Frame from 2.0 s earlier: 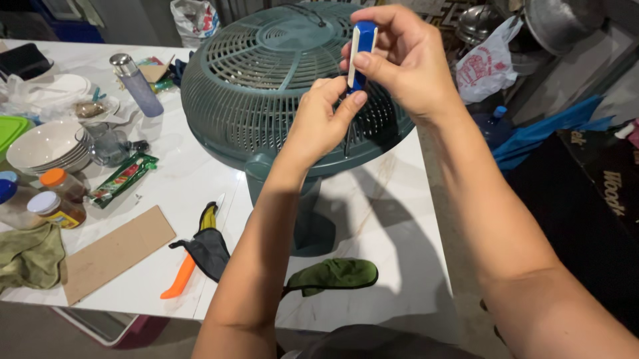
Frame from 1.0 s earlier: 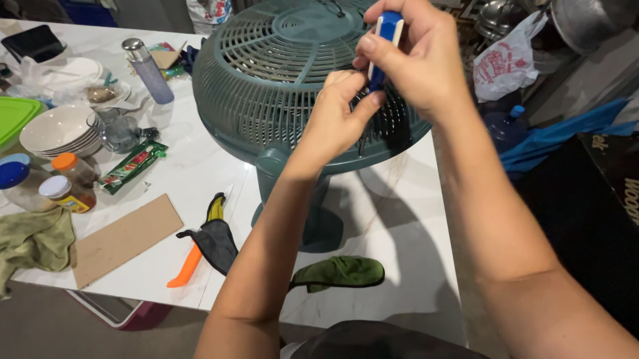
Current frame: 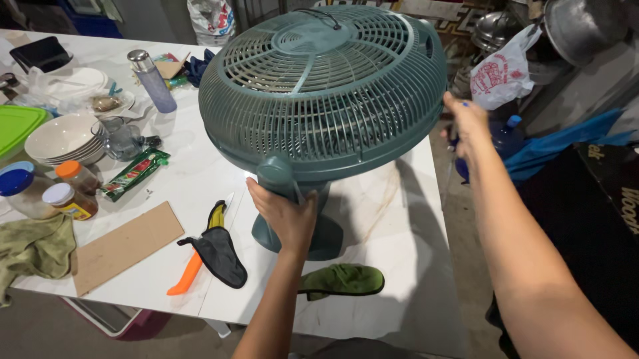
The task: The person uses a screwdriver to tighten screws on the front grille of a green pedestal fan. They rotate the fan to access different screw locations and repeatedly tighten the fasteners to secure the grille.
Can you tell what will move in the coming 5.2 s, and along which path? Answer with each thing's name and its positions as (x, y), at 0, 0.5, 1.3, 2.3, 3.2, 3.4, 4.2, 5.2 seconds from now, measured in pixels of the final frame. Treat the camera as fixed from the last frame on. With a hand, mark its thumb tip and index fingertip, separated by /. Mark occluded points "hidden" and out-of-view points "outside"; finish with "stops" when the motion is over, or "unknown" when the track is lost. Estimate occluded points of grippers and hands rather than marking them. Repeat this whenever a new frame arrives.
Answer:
green plastic fan: (321, 105) (323, 106) (313, 107) (295, 99) (299, 97) (291, 90) (283, 104) (284, 103)
blue and white screwdriver: (457, 135) (437, 166) (337, 221) (356, 236) stops
left hand: (310, 195)/(250, 179) (293, 198)/(250, 177) (240, 156)/(221, 116) (288, 145)/(280, 133) (236, 133)/(255, 131) (229, 135)/(245, 137) (263, 155)/(270, 148) (148, 214)/(148, 213)
right hand: (449, 96)/(451, 100) (449, 106)/(451, 116) (363, 173)/(373, 171) (423, 164)/(440, 162) (424, 118)/(426, 120) (415, 134)/(411, 128) (410, 112)/(387, 112) (333, 247)/(327, 248)

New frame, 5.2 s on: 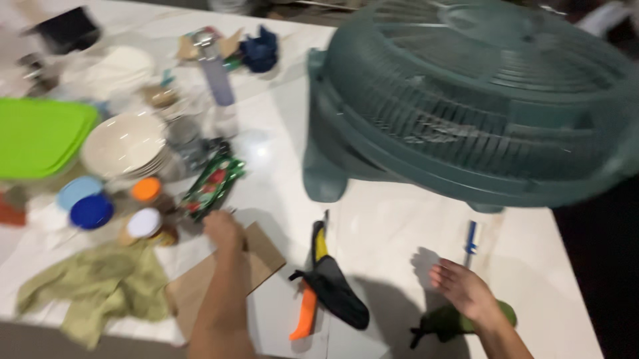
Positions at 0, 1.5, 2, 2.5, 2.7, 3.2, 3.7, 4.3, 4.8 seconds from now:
blue and white screwdriver: (469, 251) (469, 251) (469, 251) (469, 251) (469, 251) (469, 251) (469, 251) (515, 246) outside
small metal screw: hidden (547, 188) (550, 196) (548, 195) (548, 195) (535, 193) (539, 197) stops
left hand: (230, 218)/(229, 217) (404, 277)/(404, 271) (400, 283)/(400, 275) (399, 285)/(400, 277) (399, 286)/(399, 279) (401, 286)/(401, 278) (392, 289)/(392, 282) (412, 287)/(407, 282) (475, 241)/(465, 229)
right hand: (453, 264)/(439, 262) (541, 191)/(548, 186) (544, 197)/(550, 195) (551, 194)/(551, 191) (549, 192)/(550, 189) (550, 199)/(535, 189) (512, 234)/(517, 226) (511, 238)/(523, 225) outside

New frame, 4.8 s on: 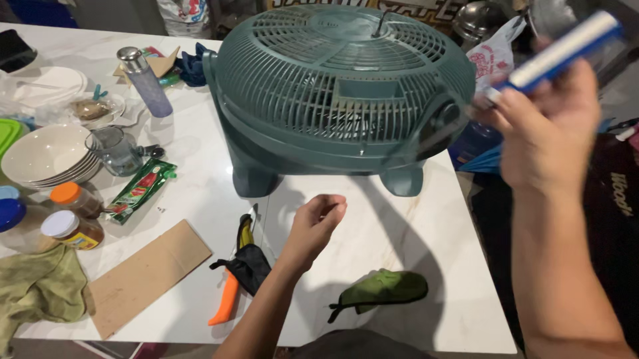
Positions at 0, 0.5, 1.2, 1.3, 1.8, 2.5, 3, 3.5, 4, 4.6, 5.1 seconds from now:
blue and white screwdriver: (484, 100) (366, 96) (395, 97) (398, 97) (395, 88) (395, 75) (392, 73) (396, 80) (392, 82) (386, 77) (382, 77)
left hand: (342, 208)/(342, 201) (321, 224)/(323, 218) (316, 141)/(317, 132) (352, 85)/(347, 71) (405, 18)/(402, 24) (403, 30)/(409, 14) (386, 28)/(401, 33) (422, 35)/(420, 29) (421, 47)/(398, 33) (395, 41)/(396, 47) (419, 35)/(405, 36)
right hand: (506, 96)/(542, 53) (404, 72)/(422, 32) (381, 81)/(404, 64) (380, 78)/(404, 65) (395, 64)/(389, 32) (387, 72)/(393, 31) (379, 81)/(378, 64) (379, 88)/(387, 56) (365, 78)/(382, 64) (366, 82)/(374, 78) (371, 84)/(369, 62)

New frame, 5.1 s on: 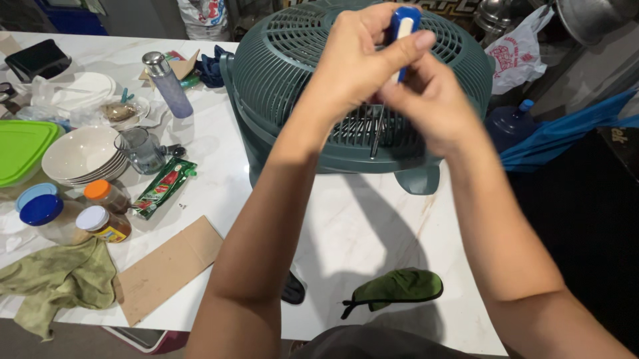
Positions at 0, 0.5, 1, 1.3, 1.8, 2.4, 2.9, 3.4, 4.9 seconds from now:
blue and white screwdriver: (392, 85) (398, 86) (403, 96) (401, 97) (389, 88) (393, 92) (390, 96) (489, 73) (446, 251)
left hand: (434, 32)/(420, 32) (422, 32)/(412, 9) (447, 67)/(422, 47) (428, 62)/(420, 35) (422, 59)/(398, 29) (415, 62)/(414, 27) (426, 64)/(407, 49) (377, 95)/(334, 46) (322, 168)/(329, 166)
right hand: (384, 84)/(382, 61) (381, 76)/(391, 71) (387, 95)/(403, 81) (404, 102)/(395, 95) (377, 93)/(386, 89) (384, 94)/(392, 73) (383, 86)/(401, 85) (476, 53)/(512, 41) (480, 117)/(461, 116)

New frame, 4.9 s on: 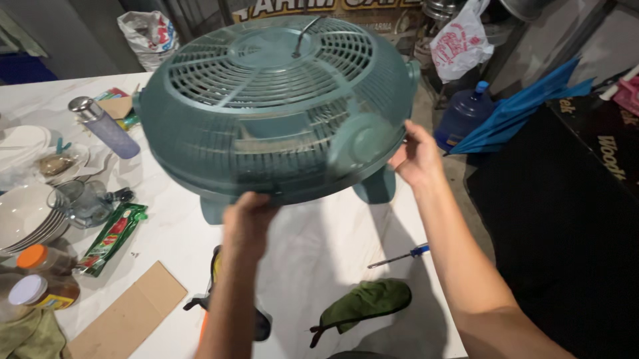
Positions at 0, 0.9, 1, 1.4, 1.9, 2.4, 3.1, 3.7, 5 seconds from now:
green plastic fan: (278, 112) (281, 128) stops
small metal screw: (135, 254) (135, 254) (135, 254) (135, 254) (135, 254) (135, 254) (135, 254) (324, 258) (375, 156)
left hand: (259, 195)/(268, 191) (242, 210)/(257, 195) (267, 205)/(277, 196) (274, 190)/(277, 182) (260, 255)/(259, 234) (168, 272)/(168, 269) (164, 248)/(165, 246) (322, 260)/(315, 248) (349, 204)/(321, 137)
right hand: (408, 121)/(392, 121) (369, 194)/(415, 152) (359, 203)/(400, 148) (360, 189)/(388, 148) (334, 239)/(340, 222) (315, 255)/(317, 258) (330, 281)/(331, 275) (333, 262)/(330, 258) (394, 164)/(384, 159)

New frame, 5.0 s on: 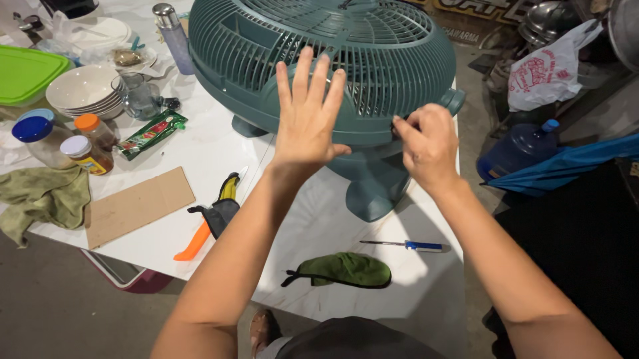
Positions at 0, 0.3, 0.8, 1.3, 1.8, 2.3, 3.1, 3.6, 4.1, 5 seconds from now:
right hand: (406, 134)/(397, 122) (395, 134)/(397, 121) (398, 135)/(398, 127) (402, 135)/(403, 129) (394, 130)/(410, 132) (401, 125)/(402, 129) (397, 118)/(407, 125) (401, 127)/(403, 119) (397, 130)/(399, 124) (413, 142)/(397, 127)

